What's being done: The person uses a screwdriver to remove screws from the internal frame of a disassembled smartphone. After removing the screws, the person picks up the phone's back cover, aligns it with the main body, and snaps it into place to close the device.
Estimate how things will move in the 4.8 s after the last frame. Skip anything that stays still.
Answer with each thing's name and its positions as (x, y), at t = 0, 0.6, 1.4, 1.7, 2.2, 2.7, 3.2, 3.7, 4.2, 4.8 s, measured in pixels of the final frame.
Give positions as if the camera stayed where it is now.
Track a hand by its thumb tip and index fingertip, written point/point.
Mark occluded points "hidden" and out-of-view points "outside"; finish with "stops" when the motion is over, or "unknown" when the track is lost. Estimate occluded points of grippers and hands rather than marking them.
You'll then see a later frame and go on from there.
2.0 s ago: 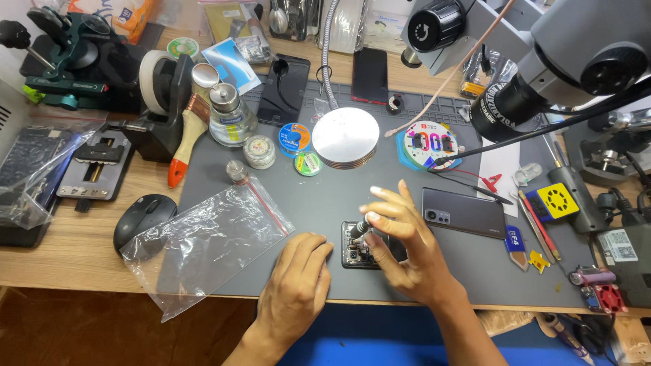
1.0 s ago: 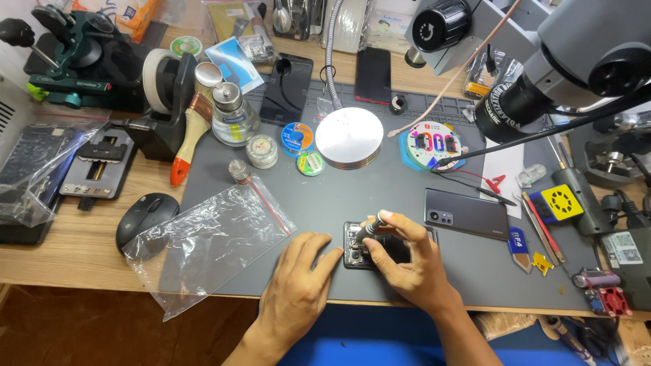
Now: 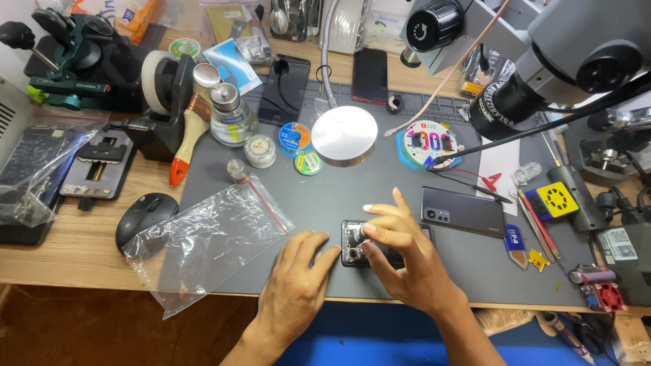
gray precision screwdriver: (361, 234) (374, 227) (370, 228) (374, 228) (372, 232) (372, 232) (373, 231) (368, 232) stops
right hand: (369, 246)/(371, 236) (378, 245)/(394, 218) (374, 245)/(386, 218) (377, 244)/(387, 220) (375, 247)/(384, 223) (376, 246)/(385, 222) (375, 246)/(386, 222) (379, 244)/(379, 225) stops

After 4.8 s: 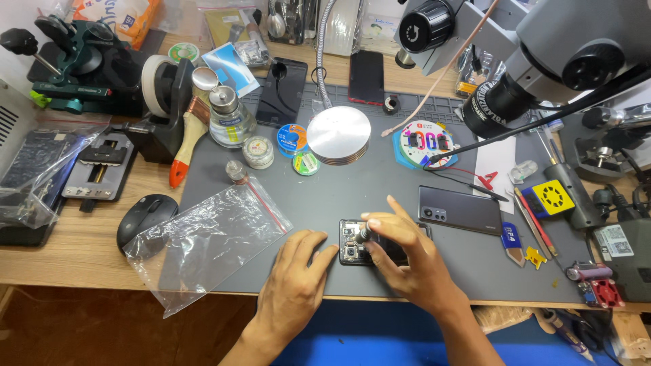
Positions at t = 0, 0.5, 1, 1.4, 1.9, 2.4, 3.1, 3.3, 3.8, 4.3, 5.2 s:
gray precision screwdriver: (364, 233) (369, 236) (386, 176) (377, 188) (365, 201) (358, 238) (358, 237) (382, 232) (372, 240) (368, 246) (427, 245)
left hand: (324, 257)/(332, 246) (334, 260)/(336, 259) (311, 238)/(313, 221) (305, 236)/(309, 221) (315, 247)/(313, 223) (317, 250)/(319, 259) (324, 259)/(329, 249) (307, 244)/(315, 229) (299, 237)/(309, 225) (299, 238)/(309, 225) (339, 254)/(341, 253)
right hand: (370, 245)/(375, 227) (370, 254)/(395, 222) (384, 191)/(412, 169) (341, 150)/(359, 118) (372, 210)/(396, 182) (361, 254)/(390, 226) (360, 257)/(388, 227) (384, 252)/(407, 222) (374, 259)/(388, 227) (375, 260)/(371, 247) (436, 256)/(469, 234)

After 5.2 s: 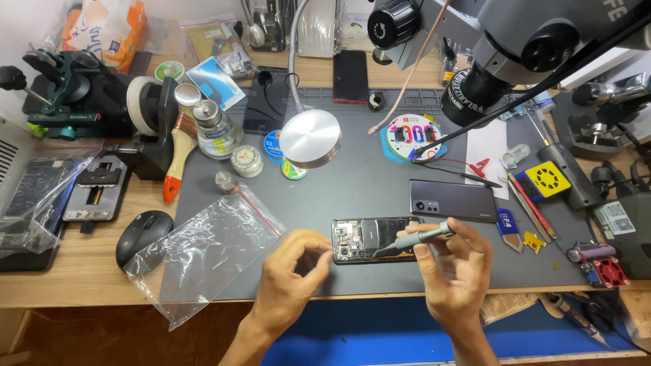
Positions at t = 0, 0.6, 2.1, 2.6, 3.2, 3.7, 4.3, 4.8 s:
gray precision screwdriver: (412, 240) (392, 276) (431, 224) (432, 224) (431, 226) (427, 225) (399, 230) (358, 231)
left hand: (328, 255)/(330, 254) (337, 282)/(333, 272) (331, 268)/(310, 219) (341, 266)/(327, 206) (339, 269)/(312, 210) stops
right hand: (422, 250)/(451, 226) (398, 286)/(434, 267) (435, 236)/(472, 221) (436, 234)/(471, 214) (437, 235)/(470, 216) (434, 234)/(467, 214) (405, 242)/(433, 226) (365, 246)/(381, 223)

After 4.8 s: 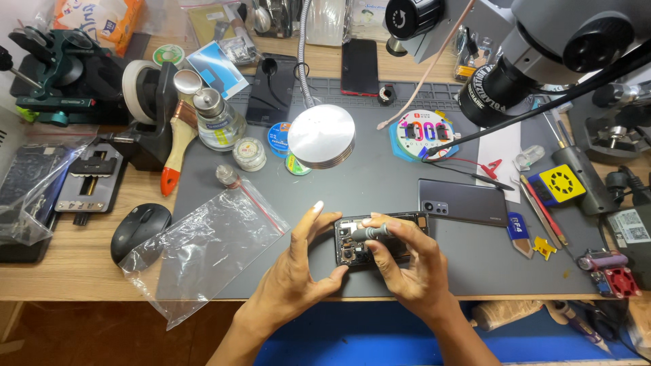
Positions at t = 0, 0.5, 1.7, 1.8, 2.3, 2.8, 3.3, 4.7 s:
gray precision screwdriver: (367, 234) (354, 239) (360, 224) (358, 226) (487, 229) (473, 238) (490, 258) (490, 258)
smartphone body: (381, 240) (378, 241) (379, 242) (378, 241) (386, 240) (392, 238) (374, 233) (364, 232)
gray phone back cover: (462, 202) (462, 202) (462, 202) (462, 202) (462, 202) (462, 202) (462, 202) (373, 228)
left hand: (344, 272)/(319, 207) (344, 273)/(317, 206) (344, 274)/(324, 208) (344, 274)/(327, 209) (342, 268)/(339, 220) (341, 271)/(328, 210) (322, 255)/(308, 201) (316, 252)/(307, 199)
right hand: (374, 249)/(393, 227) (366, 250)/(378, 236) (367, 243)/(382, 214) (362, 242)/(379, 219) (485, 235)/(515, 225) (449, 240)/(455, 218) (475, 215)/(475, 217) (368, 262)/(369, 205)

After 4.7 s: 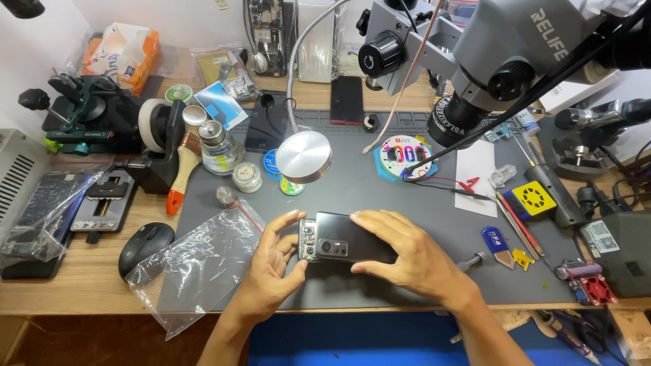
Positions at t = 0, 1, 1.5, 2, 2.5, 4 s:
smartphone body: (348, 241) (341, 241) (344, 228) (347, 236) (383, 277) (345, 240)
gray phone back cover: (358, 239) (341, 241) (344, 226) (345, 234) (380, 276) (344, 239)
left hand: (307, 263)/(298, 213) (310, 252)/(307, 213) (341, 239)/(343, 206) (352, 234)/(356, 213) (382, 273)/(390, 260) (321, 227)/(321, 214)
right hand: (354, 270)/(353, 217) (334, 267)/(340, 224) (374, 223)/(359, 213) (356, 249)/(366, 229) (404, 231)/(380, 217) (361, 255)/(365, 249)

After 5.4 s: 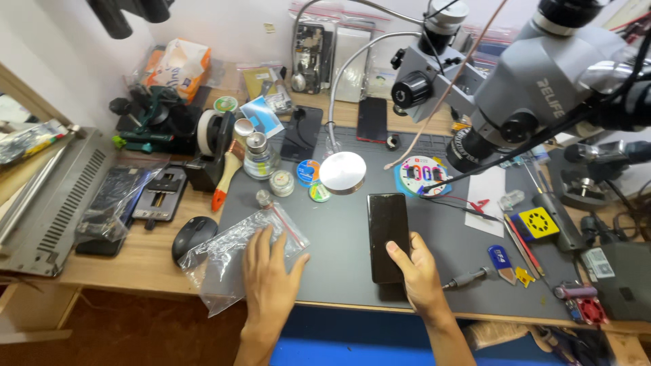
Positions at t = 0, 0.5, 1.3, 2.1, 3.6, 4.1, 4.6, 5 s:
smartphone body: (389, 238) (394, 242) (424, 240) (405, 244) (397, 255) (404, 260) (398, 262) (377, 273)
clear zip bag with red strip: (239, 254) (247, 261) (306, 267) (331, 264) (388, 248) (402, 259) (401, 259) (382, 271)
left hand: (305, 256)/(284, 235) (307, 254)/(300, 257) (350, 242)/(339, 242) (368, 228)/(350, 247) (350, 244)/(355, 240) (374, 255)/(380, 253) (368, 258)/(375, 258) (390, 283)/(385, 258)
right hand: (391, 243)/(390, 237) (397, 247)/(395, 240) (410, 246)/(423, 229) (411, 245)/(400, 242) (425, 248)/(422, 241) (403, 262)/(410, 239) (429, 243)/(429, 244) (421, 246)/(418, 245)

